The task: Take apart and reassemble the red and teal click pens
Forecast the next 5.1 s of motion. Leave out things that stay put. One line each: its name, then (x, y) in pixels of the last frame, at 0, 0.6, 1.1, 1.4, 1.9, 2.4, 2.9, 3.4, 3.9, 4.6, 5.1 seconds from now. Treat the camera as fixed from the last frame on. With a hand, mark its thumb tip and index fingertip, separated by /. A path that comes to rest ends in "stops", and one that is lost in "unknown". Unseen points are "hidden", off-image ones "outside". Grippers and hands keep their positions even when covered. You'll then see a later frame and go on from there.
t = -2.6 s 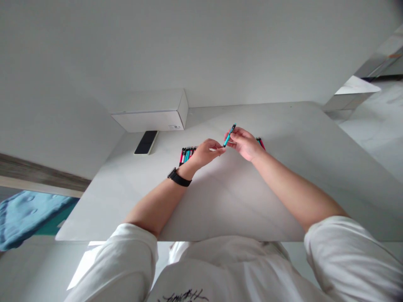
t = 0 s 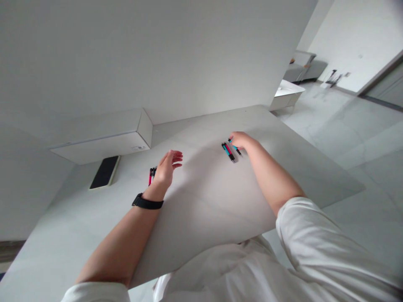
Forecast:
teal click pen: (235, 148) (232, 151) (227, 150) stops
red click pen barrel: hidden hidden (164, 176) (164, 176) (171, 172) (190, 172) (195, 165) (193, 163) stops
black pen grip section: hidden hidden (163, 185) (163, 185) (169, 183) (185, 184) (185, 166) (184, 165) stops
silver pen tip cone: hidden hidden hidden hidden (170, 189) (184, 190) hidden hidden hidden hidden hidden
left hand: (173, 150)/(180, 155) (165, 147)/(173, 151) (161, 158)/(162, 153) (165, 171)/(167, 156) (172, 172)/(171, 162) (187, 185)/(180, 181) (186, 167)/(186, 166) (188, 166)/(187, 164) stops
right hand: (232, 146)/(230, 142) (230, 149)/(227, 146) (224, 142)/(223, 139) (211, 147)/(210, 146) (206, 151)/(204, 151) (202, 157)/(198, 157) (197, 165)/(195, 166) (197, 161)/(196, 163) (196, 162)/(196, 163) (196, 160)/(195, 159) (196, 159)/(194, 159)

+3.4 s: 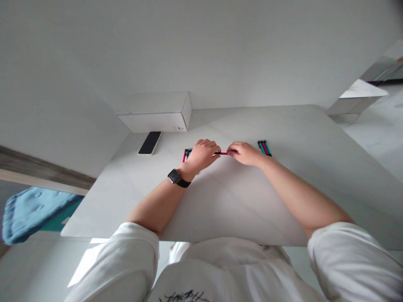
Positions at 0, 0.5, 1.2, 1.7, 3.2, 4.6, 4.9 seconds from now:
red click pen barrel: (226, 154) (227, 153) (226, 151) (225, 151) (230, 149) (237, 149) (243, 157)
right hand: (230, 153)/(227, 155) (228, 154)/(227, 154) (229, 151)/(227, 150) (228, 151)/(227, 150) (232, 151)/(229, 148) (237, 146)/(237, 141) (239, 151)/(240, 149)

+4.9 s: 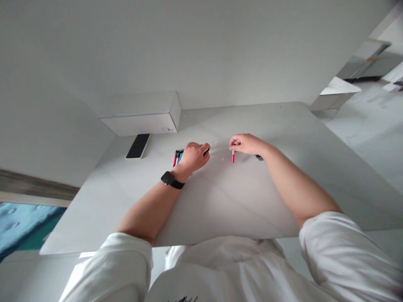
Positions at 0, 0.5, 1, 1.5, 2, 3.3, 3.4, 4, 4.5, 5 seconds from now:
thin white ink refill: hidden hidden (218, 148) (217, 148) (220, 143) (218, 160) stops
small metal spring: hidden hidden hidden hidden hidden hidden hidden (215, 146) (215, 161) (213, 160)
left hand: (207, 153)/(209, 150) (209, 153)/(211, 150) (211, 154)/(212, 152) (212, 151)/(212, 150) (208, 147)/(209, 147) (209, 148)/(210, 148) (211, 149)/(211, 149) (212, 149)/(212, 149) (209, 147)/(209, 146) (215, 153)/(215, 145)
right hand: (230, 149)/(231, 147) (229, 153)/(228, 151) (225, 150)/(223, 147) (222, 149)/(222, 150) (226, 141)/(226, 142) (217, 146)/(218, 147) (216, 147)/(217, 148) (217, 145)/(217, 146) (217, 157)/(215, 158) (214, 149)/(214, 151)

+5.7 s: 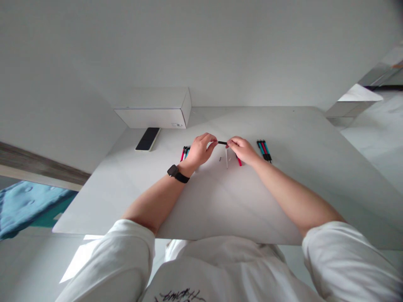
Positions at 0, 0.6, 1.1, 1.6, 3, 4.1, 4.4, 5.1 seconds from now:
black pen grip section: (222, 143) (222, 142) (222, 142) (226, 139) (222, 149) (215, 159) stops
silver pen tip cone: (216, 142) (215, 141) (216, 141) (209, 146) (210, 157) stops
left hand: (216, 142)/(217, 143) (215, 141)/(216, 142) (215, 141)/(216, 142) (210, 148)/(211, 148) (207, 157)/(210, 156) (201, 147)/(203, 143) (195, 152)/(199, 147) (207, 156)/(210, 152)
right hand: (227, 141)/(226, 147) (226, 143)/(227, 142) (227, 141)/(227, 144) (231, 140)/(231, 139) (225, 146)/(224, 146) (243, 141)/(240, 139) (240, 144)/(238, 143) (242, 144)/(239, 144)

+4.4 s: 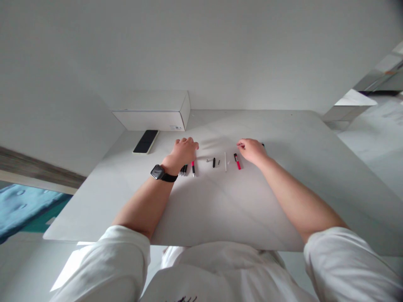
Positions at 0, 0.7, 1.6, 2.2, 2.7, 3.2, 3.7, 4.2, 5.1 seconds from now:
black pen grip section: (214, 163) (214, 163) (215, 156) (224, 146) (224, 147) (222, 147) (223, 146) (221, 146) (217, 147)
silver pen tip cone: (209, 160) (209, 160) (208, 137) (218, 144) (219, 147) (218, 147) (216, 145) (216, 145) hidden
left hand: (193, 155)/(198, 150) (206, 159)/(208, 155) (210, 139)/(208, 137) (220, 146)/(218, 145) (220, 148)/(219, 150) (220, 147)/(219, 149) (218, 146)/(217, 147) (217, 146)/(217, 147) (216, 150)/(217, 148)
right hand: (239, 147)/(236, 146) (240, 147)/(238, 147) (217, 157)/(213, 157) (225, 148)/(224, 146) (226, 149)/(223, 148) (224, 149)/(223, 144) (225, 150)/(226, 146) (227, 148)/(226, 147) (226, 151)/(222, 148)

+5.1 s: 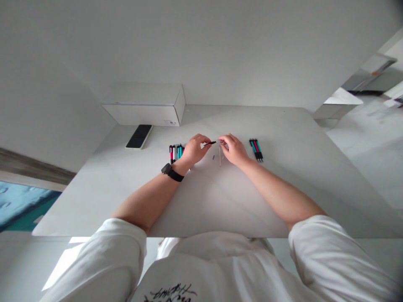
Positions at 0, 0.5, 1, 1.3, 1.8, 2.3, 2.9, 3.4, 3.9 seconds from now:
thin white ink refill: (220, 156) (220, 156) (220, 156) (220, 156) (220, 156) (213, 157) (221, 137) (219, 139) (220, 142)
small metal spring: (213, 157) (214, 154) (218, 143) (217, 143) hidden hidden hidden hidden hidden
right hand: (220, 146)/(217, 143) (217, 153)/(216, 152) (222, 144)/(220, 144) (222, 144)/(220, 145) (222, 143)/(220, 144) (221, 150)/(219, 152) (231, 138)/(229, 139) (229, 138)/(227, 139) (225, 141)/(222, 142)

